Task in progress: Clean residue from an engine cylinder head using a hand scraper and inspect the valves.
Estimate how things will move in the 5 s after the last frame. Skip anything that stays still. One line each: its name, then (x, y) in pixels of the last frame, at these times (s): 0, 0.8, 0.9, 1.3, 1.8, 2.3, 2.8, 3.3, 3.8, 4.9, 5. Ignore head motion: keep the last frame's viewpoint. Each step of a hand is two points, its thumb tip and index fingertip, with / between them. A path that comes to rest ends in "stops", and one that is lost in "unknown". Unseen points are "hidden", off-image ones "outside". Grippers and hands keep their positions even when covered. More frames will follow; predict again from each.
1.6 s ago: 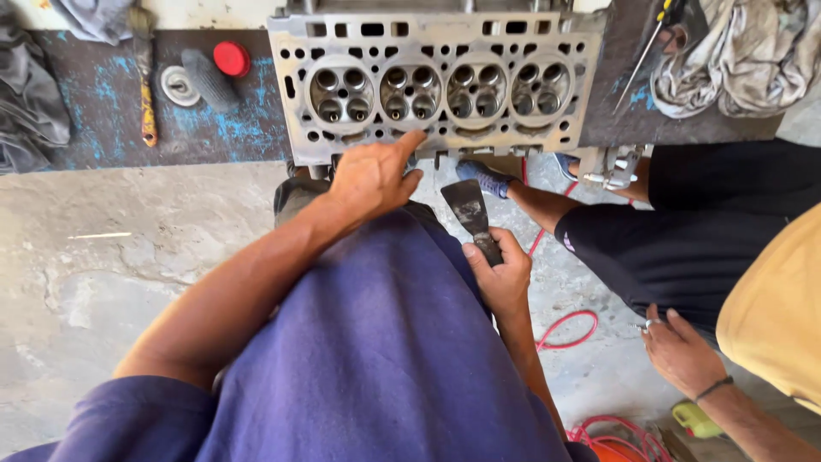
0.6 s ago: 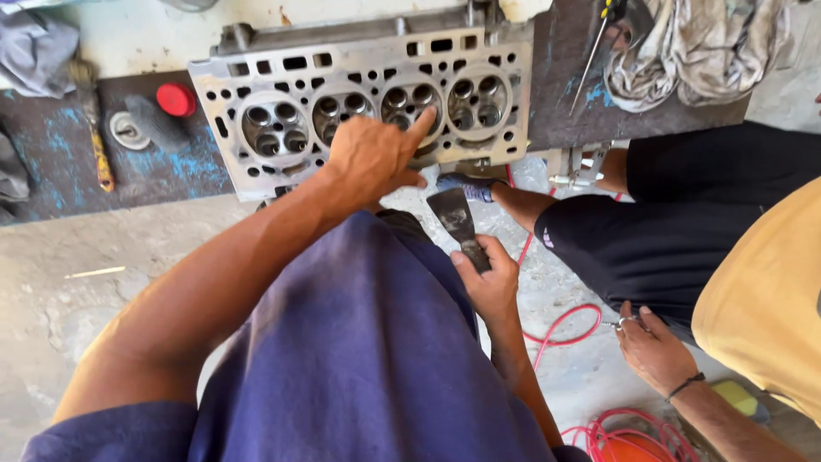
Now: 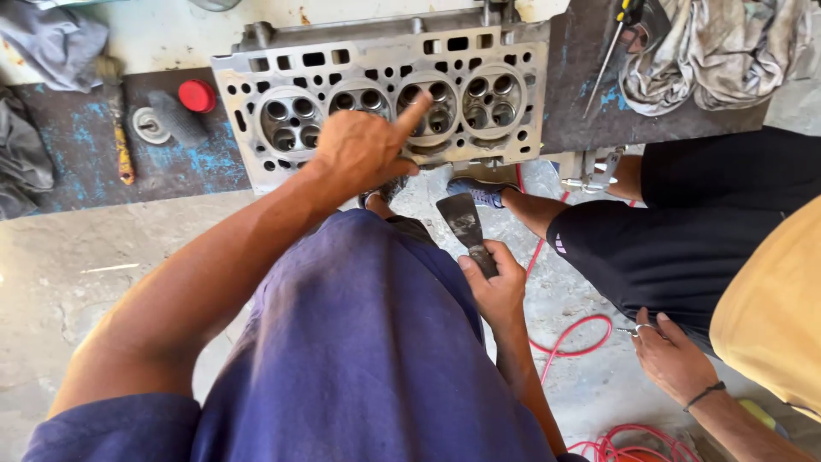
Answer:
dark metal hand scraper: (471, 239) (486, 246) (492, 248) (492, 246) (434, 187) (441, 155) (497, 80) (448, 104) (507, 101) (495, 111) (447, 129)
left hand: (412, 175)/(419, 102) (484, 178)/(494, 118) (487, 173)/(500, 110) (460, 174)/(474, 107) (411, 185)/(426, 144) (411, 181)/(415, 147) (413, 177)/(425, 141) (403, 181)/(421, 144) (398, 178)/(418, 147) (433, 160)/(398, 131) (426, 162)/(394, 124)
right hand: (464, 257)/(476, 249) (477, 262)/(489, 255) (482, 265)/(494, 258) (481, 266)/(494, 261) (457, 195)/(476, 191) (454, 164)/(475, 161) (469, 60)/(452, 94) (438, 121)/(480, 131) (499, 56)/(492, 98) (475, 116)/(477, 133) (457, 139)/(473, 153)

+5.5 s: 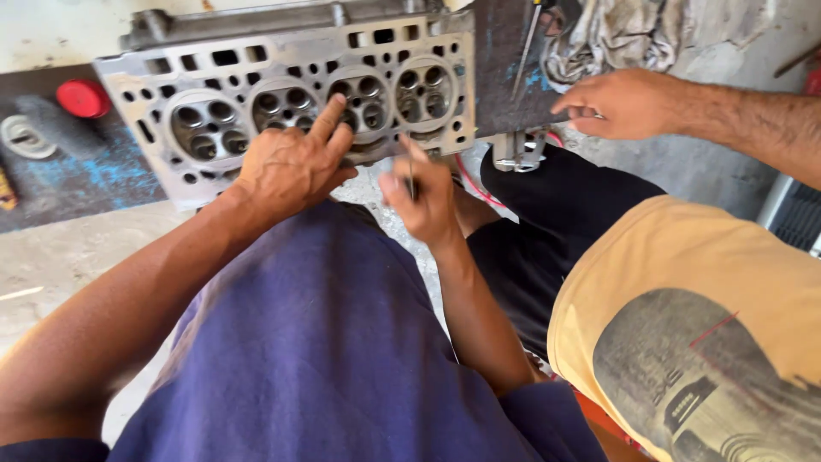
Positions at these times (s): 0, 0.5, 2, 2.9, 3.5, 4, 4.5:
dark metal hand scraper: (412, 182) (398, 253) (423, 248) (420, 242) (416, 240) (428, 233) (432, 231)
left hand: (350, 177)/(338, 140) (358, 191)/(357, 145) (391, 172)/(431, 134) (373, 147)/(405, 117) (364, 160)/(403, 122) (395, 155)/(401, 129) (406, 161)/(406, 120)
right hand: (381, 178)/(389, 201) (374, 252)/(393, 268) (397, 245)/(420, 257) (399, 246)/(423, 254) (397, 246)/(418, 252) (414, 232)/(442, 243) (419, 230)/(445, 242)

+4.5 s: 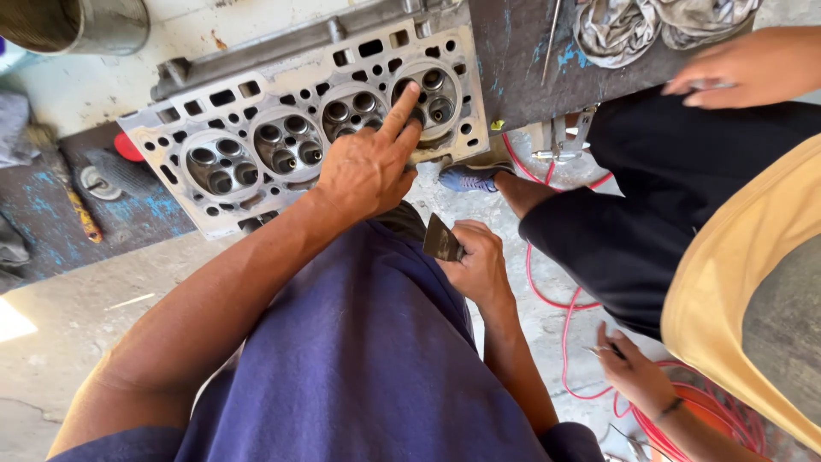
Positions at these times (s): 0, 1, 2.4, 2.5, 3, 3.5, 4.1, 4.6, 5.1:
dark metal hand scraper: (448, 245) (439, 269) (383, 272) (379, 260) (345, 200) (332, 197) (314, 186) (311, 183) (301, 182)
left hand: (415, 174)/(411, 131) (386, 176)/(393, 122) (291, 225)/(277, 180) (287, 223)/(279, 173) (284, 221)/(281, 166) (280, 208)/(296, 174) (282, 211)/(289, 179) (274, 198)/(293, 173) (273, 191)/(288, 177)
right hand: (434, 245)/(462, 256) (420, 276)/(449, 283) (367, 283)/(381, 266) (362, 270)/(380, 228) (340, 202)/(341, 167) (323, 200)/(333, 159) (310, 182)/(314, 149) (305, 178)/(301, 155) (297, 178)/(288, 154)

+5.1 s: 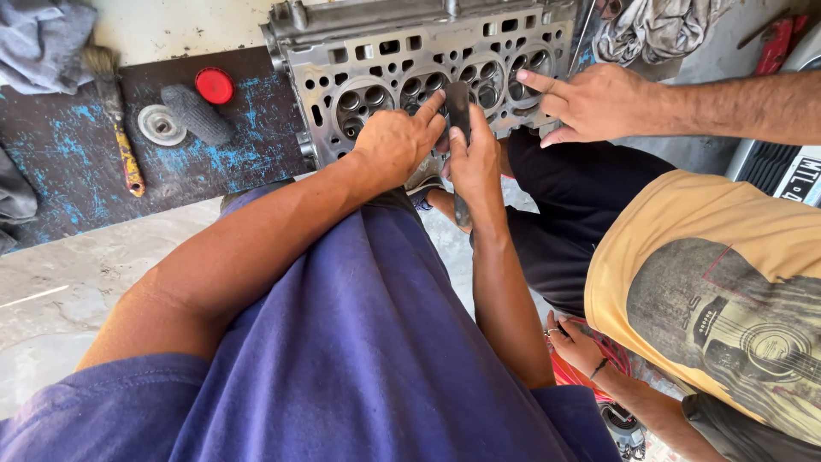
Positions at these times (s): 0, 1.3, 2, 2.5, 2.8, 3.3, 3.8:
dark metal hand scraper: (459, 132) (459, 114) stops
left hand: (413, 142)/(425, 130) (407, 165)/(427, 122) stops
right hand: (457, 128)/(450, 107) (452, 129)/(458, 110) (460, 126)/(463, 107) (459, 120)/(463, 103) stops

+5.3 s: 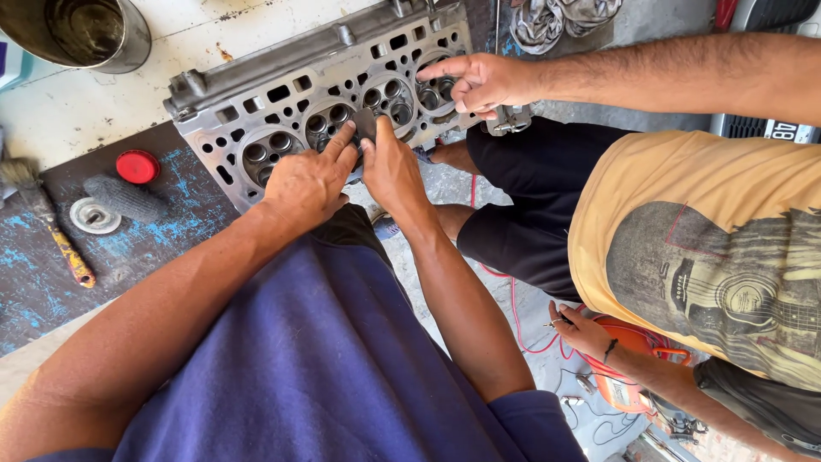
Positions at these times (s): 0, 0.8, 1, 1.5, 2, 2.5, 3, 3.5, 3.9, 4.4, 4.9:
dark metal hand scraper: (366, 132) (366, 129) (364, 128) (360, 128) (357, 126) (357, 128) (359, 128) (358, 125) (350, 128) (368, 129) (352, 149)
left hand: (339, 200)/(345, 155) (340, 199)/(345, 155) (342, 199)/(346, 157) (341, 198)/(346, 159) (339, 197)/(345, 158) (337, 192)/(346, 158) (336, 184)/(354, 147) (334, 182)/(353, 147) (337, 195)/(341, 159) (350, 200)/(352, 151) (343, 197)/(347, 152)
right hand: (366, 142)/(371, 128) (363, 141)/(372, 124) (361, 140)/(369, 130) (360, 140)/(365, 133) (360, 140)/(364, 134) (359, 138)/(364, 132) (357, 138)/(366, 133) (359, 134)/(367, 126) (362, 136)/(360, 117) (370, 132)/(360, 112) (351, 151)/(355, 117)

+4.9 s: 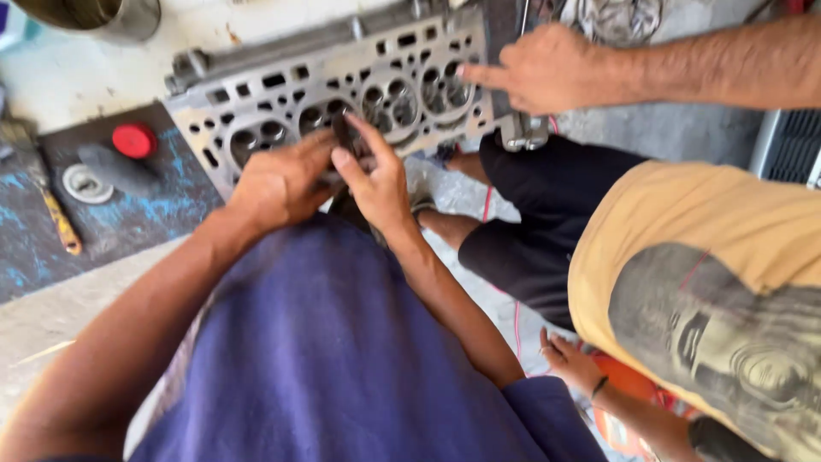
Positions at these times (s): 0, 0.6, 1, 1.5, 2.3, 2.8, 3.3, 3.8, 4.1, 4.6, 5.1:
dark metal hand scraper: (349, 146) (343, 146) (340, 145) (337, 137) stops
left hand: (335, 195)/(345, 149) (326, 183)/(337, 132) (332, 152)/(333, 144) (341, 146)/(335, 153) (344, 153)/(330, 155) (343, 157)/(330, 158) (344, 166)/(328, 158) (339, 163)/(330, 158) (345, 163)/(338, 138) (349, 171)/(330, 123) (344, 170)/(328, 123)
right hand: (346, 149)/(357, 114) (326, 145)/(343, 109) (328, 151)/(340, 112) (331, 152)/(342, 111) (323, 142)/(344, 107) (323, 144)/(341, 107) (326, 147)/(343, 110) (325, 145)/(344, 109) (320, 146)/(340, 108) (325, 143)/(345, 105) (324, 141)/(348, 104)

